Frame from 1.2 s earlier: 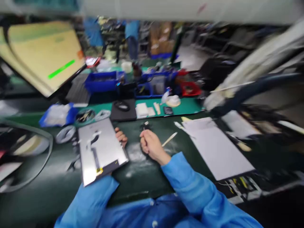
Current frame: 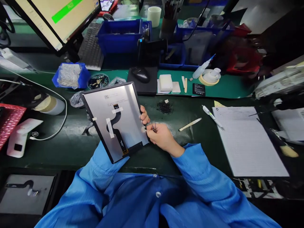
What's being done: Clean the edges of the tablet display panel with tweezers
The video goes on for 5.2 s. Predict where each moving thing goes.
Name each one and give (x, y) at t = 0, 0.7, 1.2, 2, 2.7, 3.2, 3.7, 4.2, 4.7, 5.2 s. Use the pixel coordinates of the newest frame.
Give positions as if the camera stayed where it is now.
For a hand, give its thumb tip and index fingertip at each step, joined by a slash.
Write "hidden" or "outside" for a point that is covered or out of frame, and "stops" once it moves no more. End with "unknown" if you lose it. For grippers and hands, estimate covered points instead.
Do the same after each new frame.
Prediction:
silver-backed tablet display panel: (117, 122) (119, 121) (125, 128) (125, 126) (126, 125) (126, 125) (125, 125) (125, 126) (127, 125) (128, 124)
left hand: (124, 109)/(141, 111) (131, 108)/(142, 111) (133, 111)/(139, 113) (137, 114)/(138, 114) stops
right hand: (147, 132)/(150, 135) (147, 133)/(151, 135) (143, 134)/(146, 136) (141, 134)/(146, 134) (139, 136)/(145, 134) (140, 136)/(145, 134) (141, 136)/(145, 136) (140, 135)/(145, 134) (142, 135)/(146, 134) (144, 135)/(147, 133)

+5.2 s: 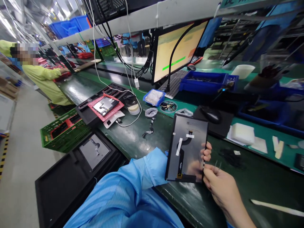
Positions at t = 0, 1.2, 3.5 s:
silver-backed tablet display panel: (188, 148) hidden (172, 137)

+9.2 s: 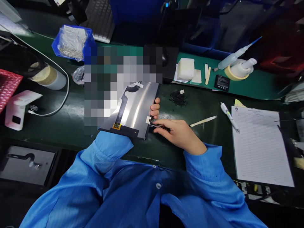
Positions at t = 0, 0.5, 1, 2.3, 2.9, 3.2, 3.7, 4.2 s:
silver-backed tablet display panel: (131, 104) hidden hidden (127, 105) (128, 104) (128, 104) (125, 99) (126, 103)

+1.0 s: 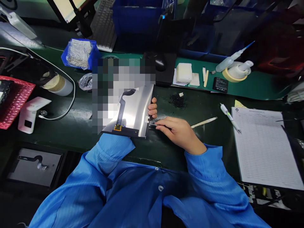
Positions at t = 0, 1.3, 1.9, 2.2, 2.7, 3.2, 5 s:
right hand: (157, 127)/(154, 127) (155, 130)/(155, 126) (156, 129)/(154, 127) (156, 129)/(155, 128) (157, 126)/(153, 128) (156, 127)/(154, 127) (156, 134)/(157, 128)

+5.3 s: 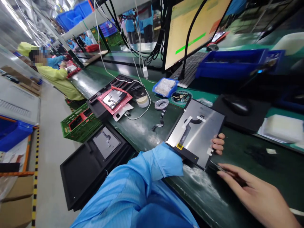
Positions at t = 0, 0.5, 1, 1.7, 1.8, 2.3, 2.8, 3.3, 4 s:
silver-backed tablet display panel: (196, 133) (193, 133) (192, 131) (191, 130) stops
left hand: (215, 135)/(221, 137) (210, 124)/(221, 135) (216, 128)/(219, 135) (213, 127)/(220, 133) stops
right hand: (219, 173)/(218, 169) (219, 170)/(215, 168) (221, 169)/(214, 167) (223, 168)/(216, 167) (222, 168)/(215, 166) (218, 169)/(217, 166) (223, 168)/(215, 167) (221, 168)/(216, 166) (219, 170)/(216, 167)

